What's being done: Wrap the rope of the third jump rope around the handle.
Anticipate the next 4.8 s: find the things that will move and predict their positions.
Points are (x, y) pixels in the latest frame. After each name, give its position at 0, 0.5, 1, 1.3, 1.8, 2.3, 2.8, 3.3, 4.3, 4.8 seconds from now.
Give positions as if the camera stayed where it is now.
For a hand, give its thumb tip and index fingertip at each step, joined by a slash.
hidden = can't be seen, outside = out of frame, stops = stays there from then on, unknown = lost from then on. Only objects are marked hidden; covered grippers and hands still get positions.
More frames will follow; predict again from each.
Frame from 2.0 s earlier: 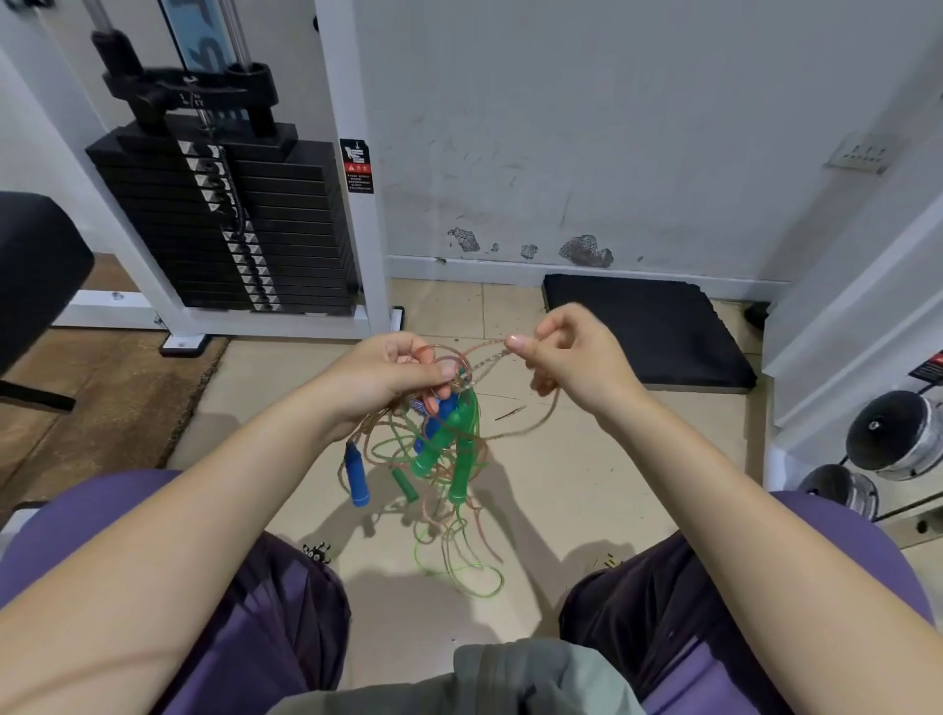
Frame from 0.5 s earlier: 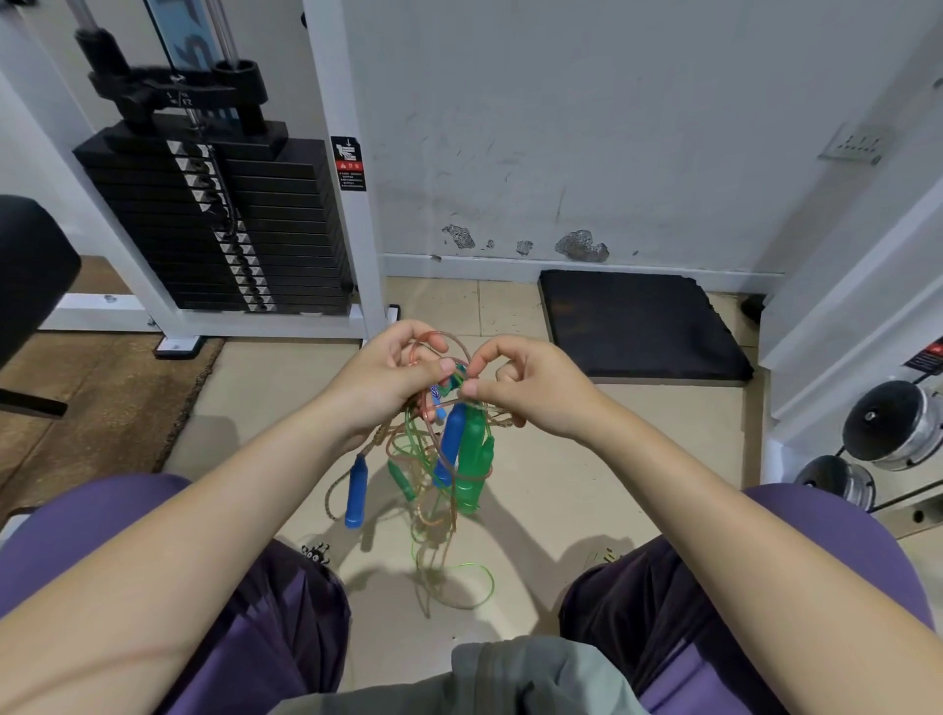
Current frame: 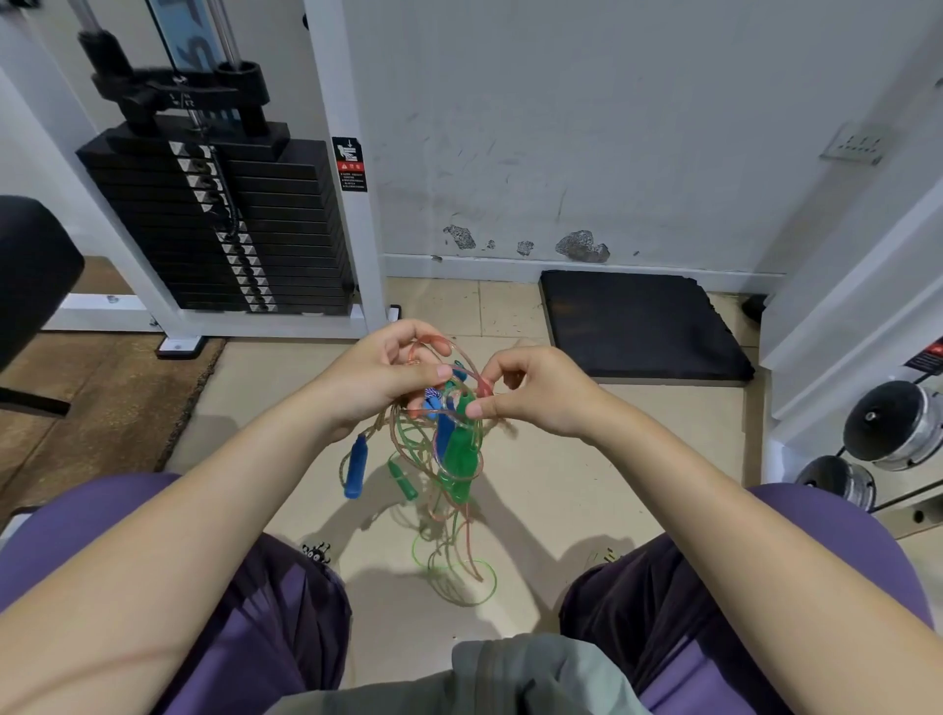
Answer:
tangled jump ropes with blue and green handles: (442, 445) (459, 442) (442, 441) (437, 454) (454, 453) (435, 460) (426, 451) (428, 453) (426, 435) (437, 451)
left hand: (451, 372)/(448, 354) (462, 395)/(452, 392) (468, 371)/(445, 390) (450, 374)/(426, 379) (466, 384)/(457, 392) (471, 395)/(467, 380) (456, 384)/(451, 366) (449, 393)/(442, 372) (437, 337)/(429, 347) (450, 347)/(448, 361)
right hand: (466, 411)/(481, 395) (482, 362)/(494, 378) (485, 369)/(483, 384) (479, 409)/(490, 409) (472, 385)/(484, 386) (481, 369)/(487, 373) (504, 341)/(501, 344) (496, 351)/(502, 347) (497, 357)/(483, 383) (455, 397)/(469, 390)

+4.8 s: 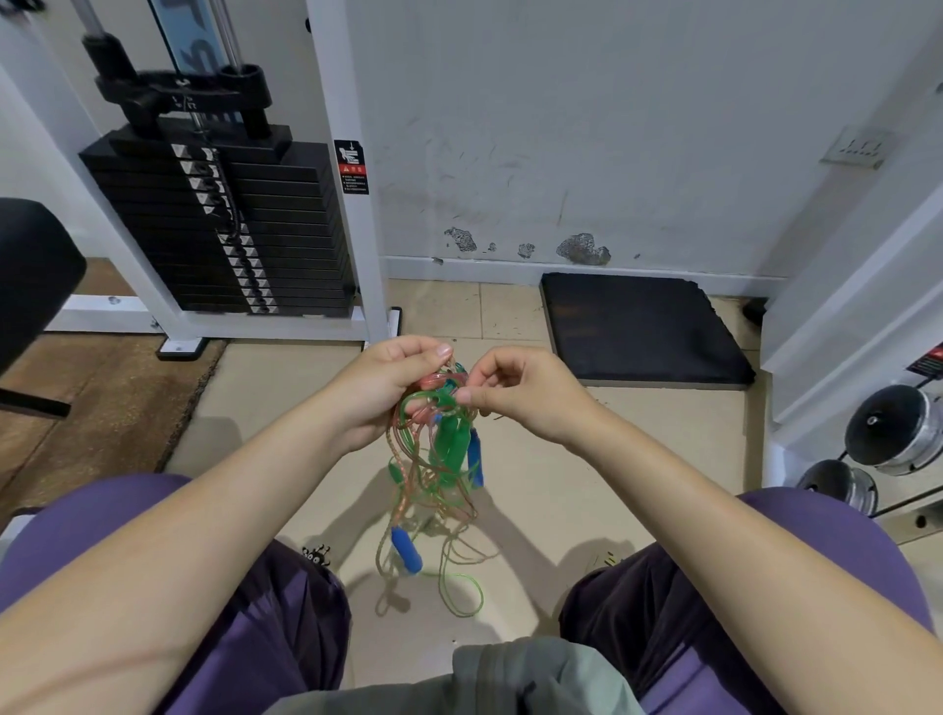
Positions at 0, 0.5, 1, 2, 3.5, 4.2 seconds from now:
tangled jump ropes with blue and green handles: (438, 454) (416, 454) (409, 457) (425, 483) (441, 441) (462, 501)
left hand: (451, 350)/(449, 364) (448, 394)/(437, 392) (435, 385)/(443, 388) (455, 396)/(453, 403) (411, 348)/(409, 365) (478, 401)/(479, 405)
right hand: (456, 401)/(470, 394) (491, 364)/(501, 375) (506, 366)/(513, 376) (479, 371)/(482, 350) (494, 347)/(494, 369) (499, 325)/(481, 334)

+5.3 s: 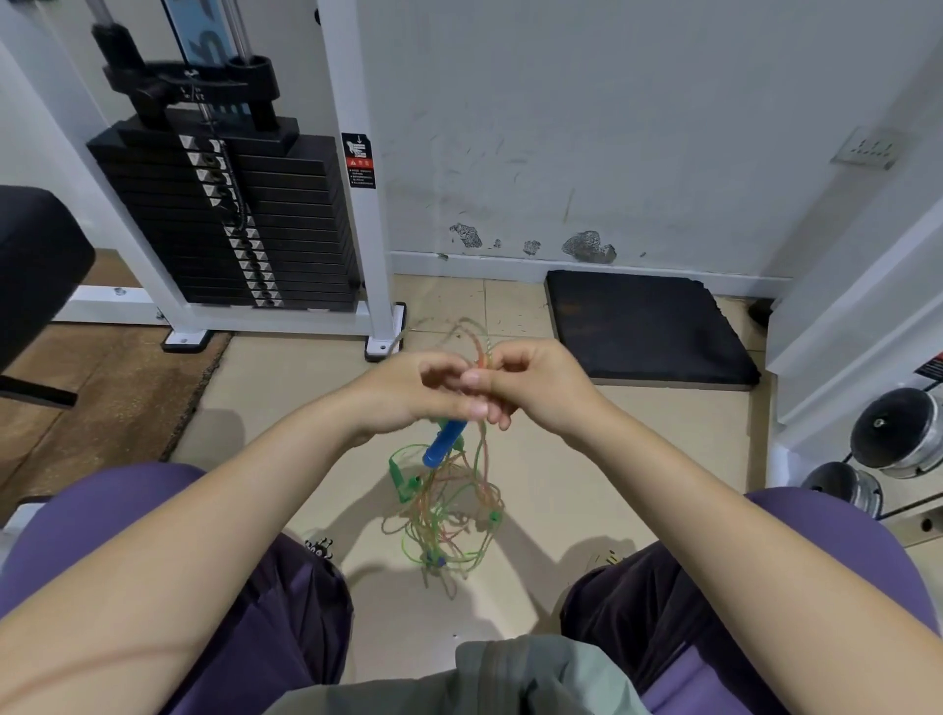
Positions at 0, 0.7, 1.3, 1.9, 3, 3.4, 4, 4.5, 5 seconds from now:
tangled jump ropes with blue and green handles: (449, 498) (482, 514) (477, 515) (466, 508) (456, 480) (448, 463) (466, 437) (479, 435) (479, 427)
left hand: (485, 411)/(484, 394) (489, 401)/(494, 374) (449, 332)/(451, 328) (480, 360)/(485, 384) (464, 319)/(474, 333) (478, 393)/(465, 398) (366, 272)/(383, 288) (490, 391)/(479, 372) (456, 338)/(433, 327)
right hand: (465, 381)/(481, 395) (492, 346)/(502, 361) (485, 413)/(485, 416) (499, 326)/(495, 319) (478, 399)/(472, 401) (499, 316)/(489, 306) (500, 367)/(494, 371) (495, 340)/(504, 347) (498, 347)/(498, 356)

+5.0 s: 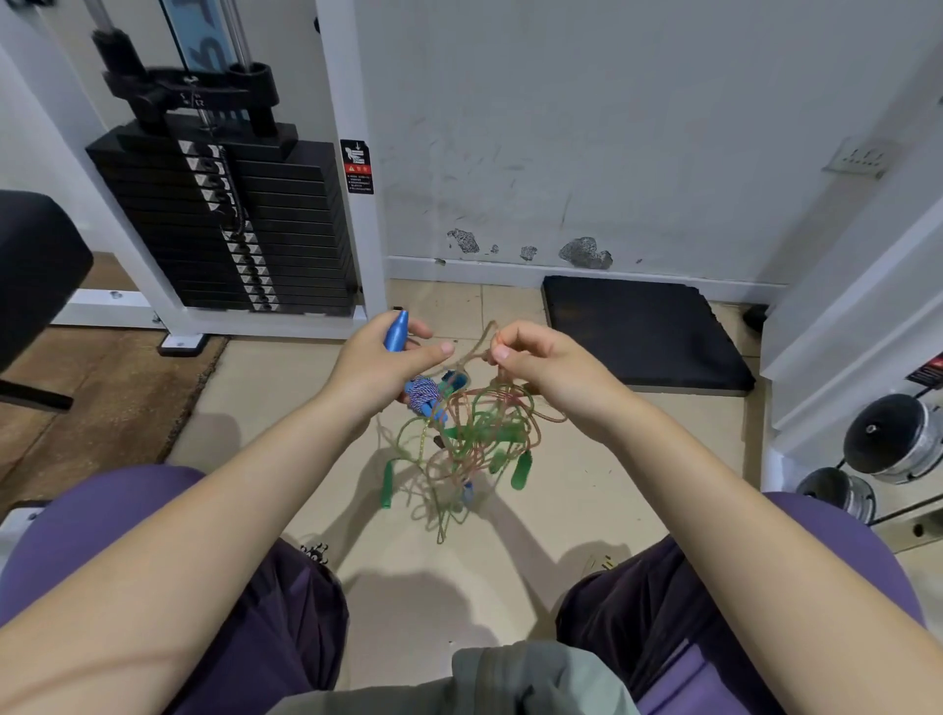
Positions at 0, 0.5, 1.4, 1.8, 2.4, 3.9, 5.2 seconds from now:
tangled jump ropes with blue and green handles: (474, 432) (449, 459) (497, 417) (418, 460) (449, 461) (424, 403) (437, 449)
left hand: (452, 343)/(429, 332) (482, 384)/(472, 368) (453, 362)/(444, 346) (457, 381)/(438, 378) (462, 400)/(444, 392) (393, 335)/(383, 352) (463, 404)/(438, 387)
right hand: (494, 352)/(494, 361) (499, 349)/(487, 352) (527, 327)/(520, 339) (523, 327)/(523, 340) (475, 400)/(479, 384) (531, 363)/(536, 383) (496, 391)/(497, 402)

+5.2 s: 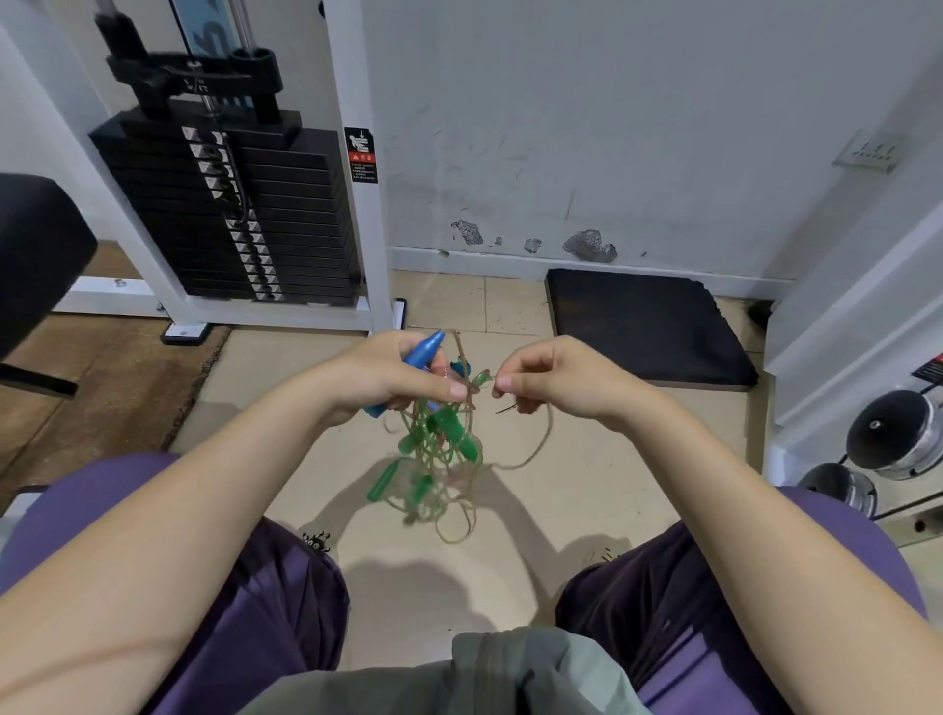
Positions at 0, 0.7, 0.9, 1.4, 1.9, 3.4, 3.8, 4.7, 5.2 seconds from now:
tangled jump ropes with blue and green handles: (439, 438) (495, 419) (495, 440) (468, 451) (470, 458) (469, 402) (463, 382) (458, 427) (472, 412)
left hand: (466, 394)/(441, 376) (463, 393)/(456, 371) (490, 393)/(484, 380) (492, 384)/(469, 394) (462, 404)/(442, 413) (438, 346)/(421, 365) (439, 333)/(429, 353) (463, 355)/(457, 369) (437, 347)/(404, 369)
right hand: (499, 381)/(500, 392) (496, 371)/(515, 379) (483, 367)/(492, 377) (498, 378)/(499, 391) (496, 350)/(490, 365) (519, 339)/(530, 359) (549, 342)/(551, 355) (475, 414)/(482, 395) (494, 387)/(527, 381)

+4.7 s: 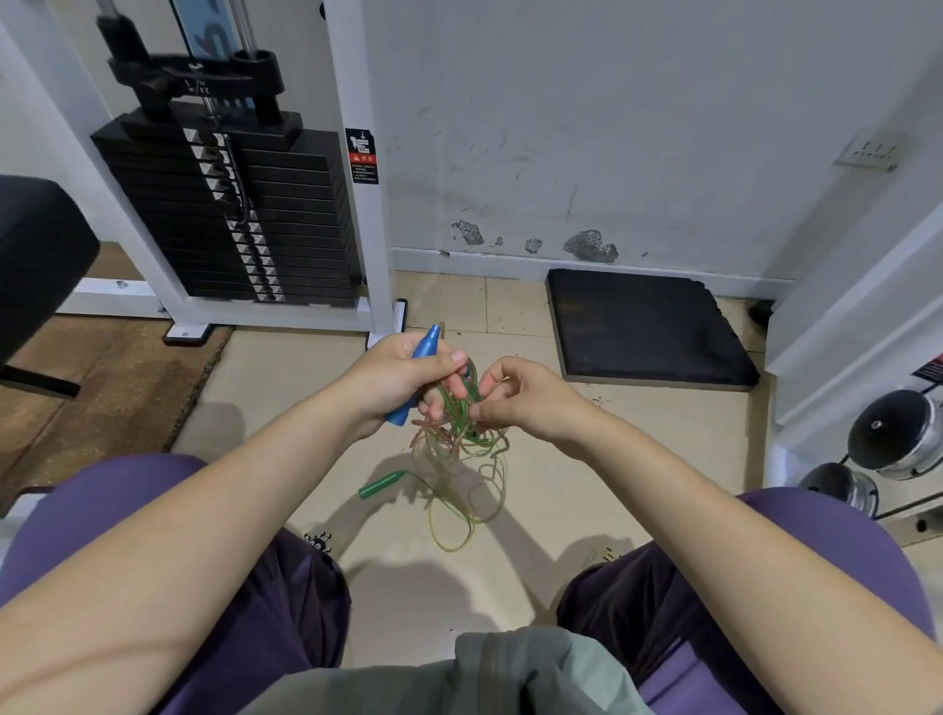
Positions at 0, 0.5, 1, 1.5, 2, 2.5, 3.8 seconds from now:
tangled jump ropes with blue and green handles: (460, 427) (473, 413) (480, 430) (475, 440) (448, 427) (461, 417) (446, 424)
left hand: (464, 356)/(458, 370) (439, 348)/(406, 370) (476, 371)/(473, 354) (461, 402)/(443, 404) (449, 395)/(434, 394) (454, 386)/(441, 383) (459, 374)/(435, 372)
right hand: (476, 414)/(484, 395) (495, 388)/(528, 381) (489, 388)/(480, 372) (496, 377)/(503, 381) (539, 359)/(539, 353) (490, 370)/(521, 405) (538, 333)/(542, 336)

